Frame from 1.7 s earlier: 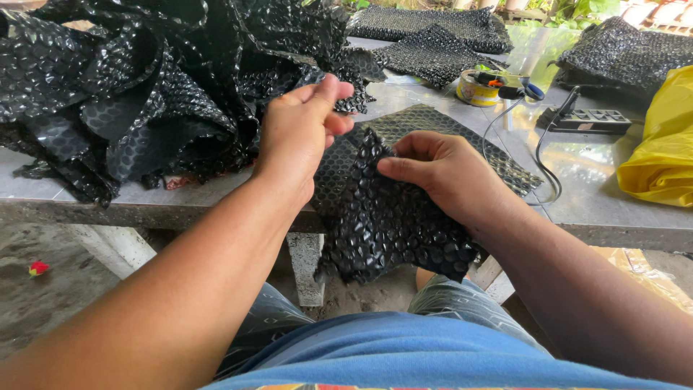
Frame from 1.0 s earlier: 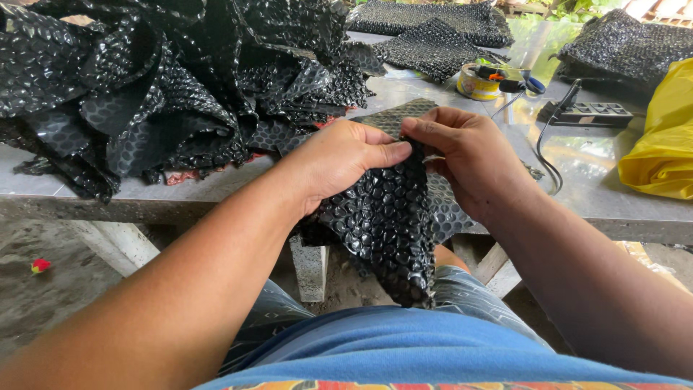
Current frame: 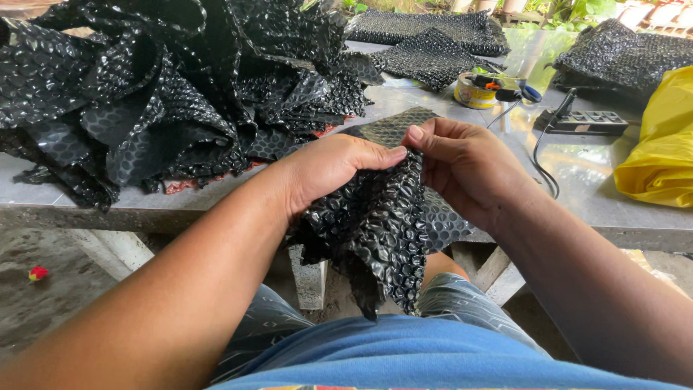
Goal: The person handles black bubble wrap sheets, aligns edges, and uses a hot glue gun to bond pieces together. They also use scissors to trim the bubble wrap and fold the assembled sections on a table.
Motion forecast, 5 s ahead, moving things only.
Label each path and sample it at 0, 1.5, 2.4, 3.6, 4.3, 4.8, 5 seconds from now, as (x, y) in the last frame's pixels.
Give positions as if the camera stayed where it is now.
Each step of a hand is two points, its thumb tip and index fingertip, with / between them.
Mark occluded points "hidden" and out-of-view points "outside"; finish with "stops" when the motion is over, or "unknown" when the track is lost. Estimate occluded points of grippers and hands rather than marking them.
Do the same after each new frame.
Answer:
folded black bubble wrap piece: (374, 227) (376, 226) (378, 222) (373, 143) (401, 148) (401, 109) (404, 113)
left hand: (399, 152)/(409, 163) (406, 154)/(405, 170) (411, 154)/(401, 171) (369, 126)/(379, 134) (381, 77)/(366, 93) (385, 77)/(391, 89) (390, 87)/(395, 97)
right hand: (417, 121)/(411, 139) (411, 126)/(412, 145) (436, 115)/(422, 146) (445, 119)/(417, 137) (413, 109)/(412, 110) (482, 51)/(481, 51) (499, 80)/(513, 81)

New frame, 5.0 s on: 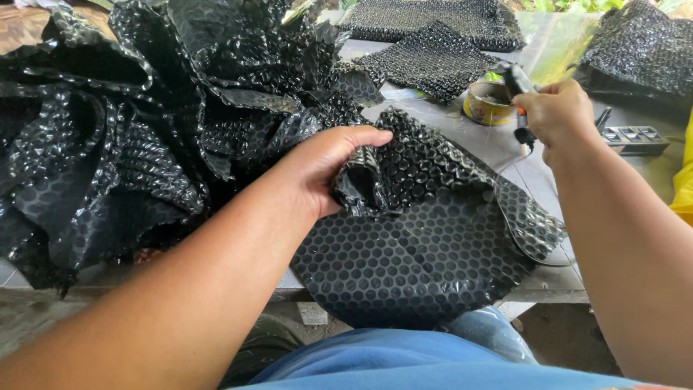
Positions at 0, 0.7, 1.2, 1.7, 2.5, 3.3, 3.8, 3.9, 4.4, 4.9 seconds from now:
folded black bubble wrap piece: (406, 163) (428, 169) (435, 178) (406, 193) (402, 214) (396, 213) stops
black hot glue gun: (520, 92) (510, 77) (487, 120) (483, 118) (479, 113) (471, 119) (470, 118) (470, 116) (478, 113) (480, 112)
left hand: (387, 134)/(393, 143) (418, 138)/(424, 146) (423, 143)/(428, 145) (396, 159)/(399, 161) (398, 179)/(402, 177) (391, 179)/(394, 172) (391, 177)/(392, 176) stops
right hand: (519, 99)/(537, 98) (520, 107)/(540, 81) (516, 140)/(520, 104) (506, 148)/(517, 104) (497, 134)/(491, 101) (476, 156)/(490, 90) (483, 153)/(494, 85) (485, 151)/(497, 83) (476, 149)/(508, 77) (493, 147)/(502, 79)

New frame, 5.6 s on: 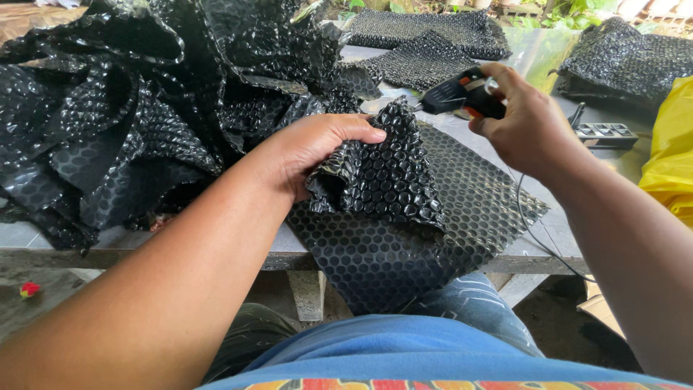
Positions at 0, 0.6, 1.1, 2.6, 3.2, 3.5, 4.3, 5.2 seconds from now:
folded black bubble wrap piece: (384, 171) (365, 172) (305, 165) (324, 200) (333, 207) (342, 209) (393, 215) (261, 150)
black hot glue gun: (460, 94) (489, 94) (486, 100) stops
large black bubble wrap cluster: (179, 114) (179, 114) (179, 114) (187, 99) (187, 115) (195, 105) (204, 96) (197, 77)
left hand: (379, 136)/(384, 138) (359, 137)/(357, 128) (273, 135)/(292, 122) (132, 126)/(134, 110) (143, 206)/(150, 217) (182, 192)/(114, 181) (194, 120)/(226, 96) (131, 51)/(171, 17)
right hand: (470, 124)/(488, 70) (487, 89)/(519, 74) (330, 120)/(306, 142) (336, 156)/(323, 136) (344, 169)/(328, 142) (350, 175)/(330, 149) (407, 174)/(381, 155) (237, 110)/(233, 92)

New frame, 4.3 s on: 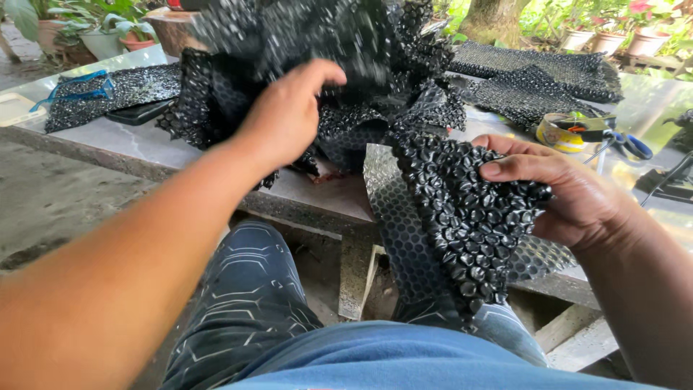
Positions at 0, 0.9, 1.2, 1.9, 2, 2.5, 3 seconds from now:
folded black bubble wrap piece: (466, 211) (353, 135) (315, 139) (327, 156) (327, 155) (336, 160) (339, 135)
large black bubble wrap cluster: (319, 81) (315, 67) (319, 71) (322, 75) (321, 74) (316, 73) (320, 66)
left hand: (309, 98)/(338, 82) (275, 39)/(310, 15) (271, 45)/(307, 20) (271, 50)/(306, 26) (272, 51)/(306, 27) (272, 58)/(304, 37) (270, 58)/(304, 38)
right hand: (489, 173)/(466, 153) (342, 97)/(342, 82) (323, 122)/(319, 108) (326, 140)/(323, 115) (325, 142)/(321, 113) (318, 146)/(312, 99) (325, 94)/(320, 94)

